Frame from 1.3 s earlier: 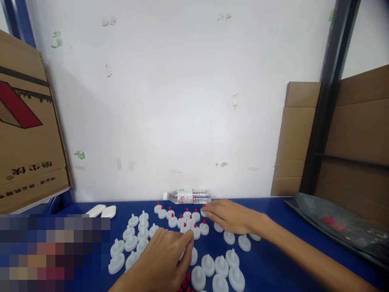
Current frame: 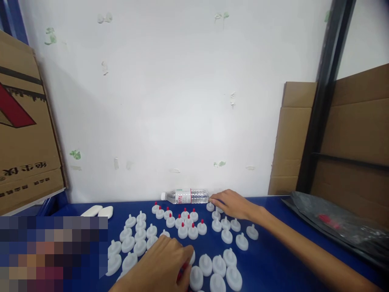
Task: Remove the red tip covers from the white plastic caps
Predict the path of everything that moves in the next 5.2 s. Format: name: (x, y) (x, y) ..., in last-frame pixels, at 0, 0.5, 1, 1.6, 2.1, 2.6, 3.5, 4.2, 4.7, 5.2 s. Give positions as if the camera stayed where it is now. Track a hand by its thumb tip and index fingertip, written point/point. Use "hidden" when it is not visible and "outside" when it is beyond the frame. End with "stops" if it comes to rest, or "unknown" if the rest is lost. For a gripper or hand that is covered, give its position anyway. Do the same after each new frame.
white plastic cap: (202, 228) (202, 220) (196, 235) (207, 215) hidden hidden hidden hidden hidden hidden
white plastic cap: (194, 216) (194, 216) (194, 216) (194, 216) (196, 209) (193, 232) hidden hidden hidden hidden
white plastic cap: (193, 232) (193, 232) (193, 232) (193, 232) (193, 232) (192, 232) (192, 233) (194, 227) (206, 234) (206, 234)
left hand: (184, 263)/(182, 275) (184, 239)/(185, 251) (187, 233)/(190, 245) (177, 270)/(180, 277) (176, 244)/(183, 251) (182, 228)/(186, 240) (181, 237)/(182, 249) (185, 230)/(185, 247) (182, 258)/(183, 267) (177, 224)/(178, 229)
right hand: (210, 208)/(208, 202) (202, 228)/(197, 221) (197, 247)/(192, 232) (203, 213)/(206, 220) (197, 218)/(190, 210) (191, 246)/(189, 234) (197, 242)/(191, 238) (198, 236)/(193, 233) (196, 230)/(195, 228) (191, 233)/(186, 224)

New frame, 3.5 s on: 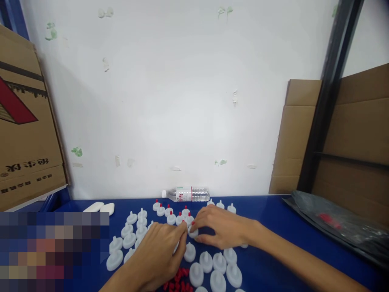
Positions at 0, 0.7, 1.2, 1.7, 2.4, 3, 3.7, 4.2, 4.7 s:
white plastic cap: (193, 230) (195, 224) (207, 232) stops
white plastic cap: (190, 220) (190, 220) (190, 220) (194, 221) (202, 219) (194, 226) stops
white plastic cap: (186, 213) (186, 213) (186, 213) (186, 213) (186, 213) (186, 214) (184, 224) (191, 206) (193, 213)
left hand: (182, 234)/(183, 246) (186, 227)/(186, 244) (183, 255)/(184, 263) (178, 221)/(179, 227) (185, 218)/(172, 241) (182, 246)/(182, 257) (176, 218)/(179, 222) (168, 200)/(164, 223) (181, 256)/(181, 259)
right hand: (198, 239)/(192, 235) (199, 234)/(194, 230) (197, 227)/(196, 225) (192, 230)/(187, 222) (199, 215)/(194, 217) (192, 217)/(186, 216) (184, 228)/(186, 226) (191, 208)/(188, 215) (192, 210)/(194, 214)

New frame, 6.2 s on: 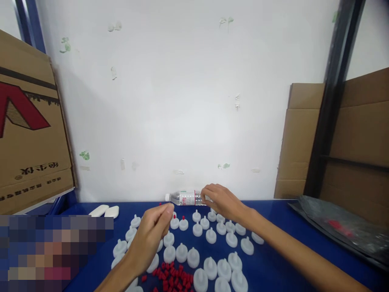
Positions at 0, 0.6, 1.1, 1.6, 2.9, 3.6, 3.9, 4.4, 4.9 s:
white plastic cap: (207, 200) (205, 211) hidden hidden hidden hidden hidden hidden hidden
white plastic cap: (184, 225) (184, 225) (187, 220) (199, 229) (189, 222) (194, 221) (189, 227) hidden hidden
left hand: (175, 207)/(165, 229) (184, 258)/(182, 268) (174, 218)/(177, 226) (178, 224)/(181, 229) (182, 217)/(182, 231) (184, 259)/(182, 266) (184, 265)/(184, 268) (172, 215)/(173, 225) (165, 207)/(163, 218)
right hand: (202, 204)/(200, 202) (202, 213)/(200, 208) (188, 227)/(183, 222) (204, 234)/(193, 235) (184, 230)/(184, 223) (190, 220)/(191, 219) (188, 225)/(188, 224) (182, 228)/(175, 227) (173, 239)/(173, 230)

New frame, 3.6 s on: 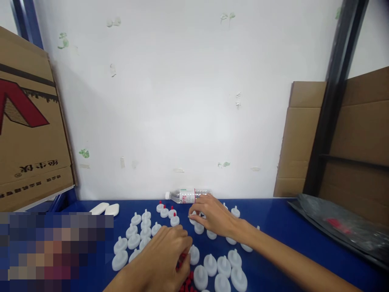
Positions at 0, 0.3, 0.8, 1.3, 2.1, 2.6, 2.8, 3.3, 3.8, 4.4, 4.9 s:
white plastic cap: (194, 219) (189, 225) hidden hidden (188, 228) stops
white plastic cap: (175, 221) (175, 221) (176, 221) (176, 223) (184, 211) hidden hidden hidden (169, 223) stops
white plastic cap: (172, 213) (172, 213) hidden hidden hidden (172, 214) (171, 211) (171, 201) (169, 205) (181, 206) hidden
left hand: (184, 257)/(181, 264) (184, 262)/(184, 265) (172, 213)/(172, 223) (165, 205)/(163, 217) (179, 220)/(162, 236) (183, 231)/(179, 248) (169, 203)/(165, 222) (164, 203)/(166, 210) (163, 200)/(163, 210) (167, 254)/(161, 254) (165, 229)/(162, 240)
right hand: (190, 218)/(190, 217) (188, 223)/(188, 223) (181, 226)/(175, 225) (172, 237)/(173, 228) (184, 216)/(182, 208) (176, 223)/(172, 215) (170, 221)/(168, 214) (168, 209)/(165, 203) (167, 211)/(159, 192) (174, 210)/(174, 202) (173, 214)/(172, 206)

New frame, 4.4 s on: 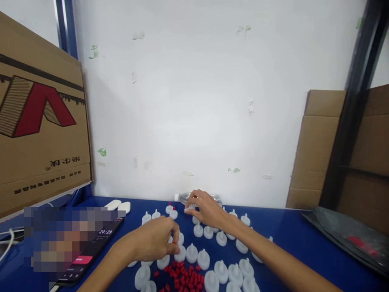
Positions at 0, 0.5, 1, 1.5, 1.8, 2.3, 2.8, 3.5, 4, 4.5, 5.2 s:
white plastic cap: (173, 214) (173, 214) (173, 212) (179, 203) (180, 203) (175, 200) (182, 206) hidden hidden hidden hidden
left hand: (179, 253)/(174, 253) (177, 229)/(174, 239) (164, 198)/(164, 209) (173, 203)/(172, 213) (174, 202)/(173, 207) (172, 192)/(165, 209) (182, 256)/(178, 256) (163, 200)/(162, 206) (163, 199)/(163, 208) (174, 208)/(173, 214) (183, 215)/(174, 231)
right hand: (185, 211)/(184, 203) (184, 215)/(183, 207) (172, 218)/(168, 212) (177, 211)/(178, 205) (176, 207)/(177, 202) (176, 203)/(175, 205) (180, 212)/(178, 204) (165, 220)/(164, 210) (162, 212)/(165, 200) (165, 213)/(163, 204) (232, 202)/(231, 209)

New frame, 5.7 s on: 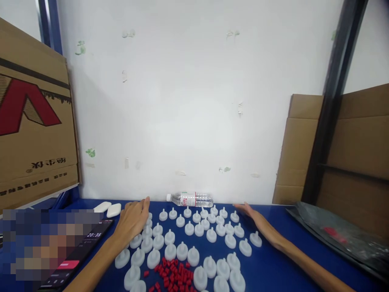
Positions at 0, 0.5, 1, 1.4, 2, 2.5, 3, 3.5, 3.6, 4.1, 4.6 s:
white plastic cap: (256, 238) (247, 249) stops
white plastic cap: (246, 247) (239, 254) stops
left hand: (151, 208)/(148, 203) (153, 201)/(154, 211) (151, 197)/(155, 209) (153, 201)/(152, 203) (148, 210)/(145, 206) (148, 213)/(144, 210) (145, 200)/(146, 214) (148, 199)/(148, 212) (149, 200)/(149, 210) (147, 198)/(148, 210) (145, 196)/(146, 210)
right hand: (246, 204)/(234, 207) (231, 215)/(219, 213) (235, 215)/(220, 213) (210, 214)/(201, 202) (233, 204)/(226, 209) (236, 219)/(235, 212) (237, 220)/(238, 213) unknown

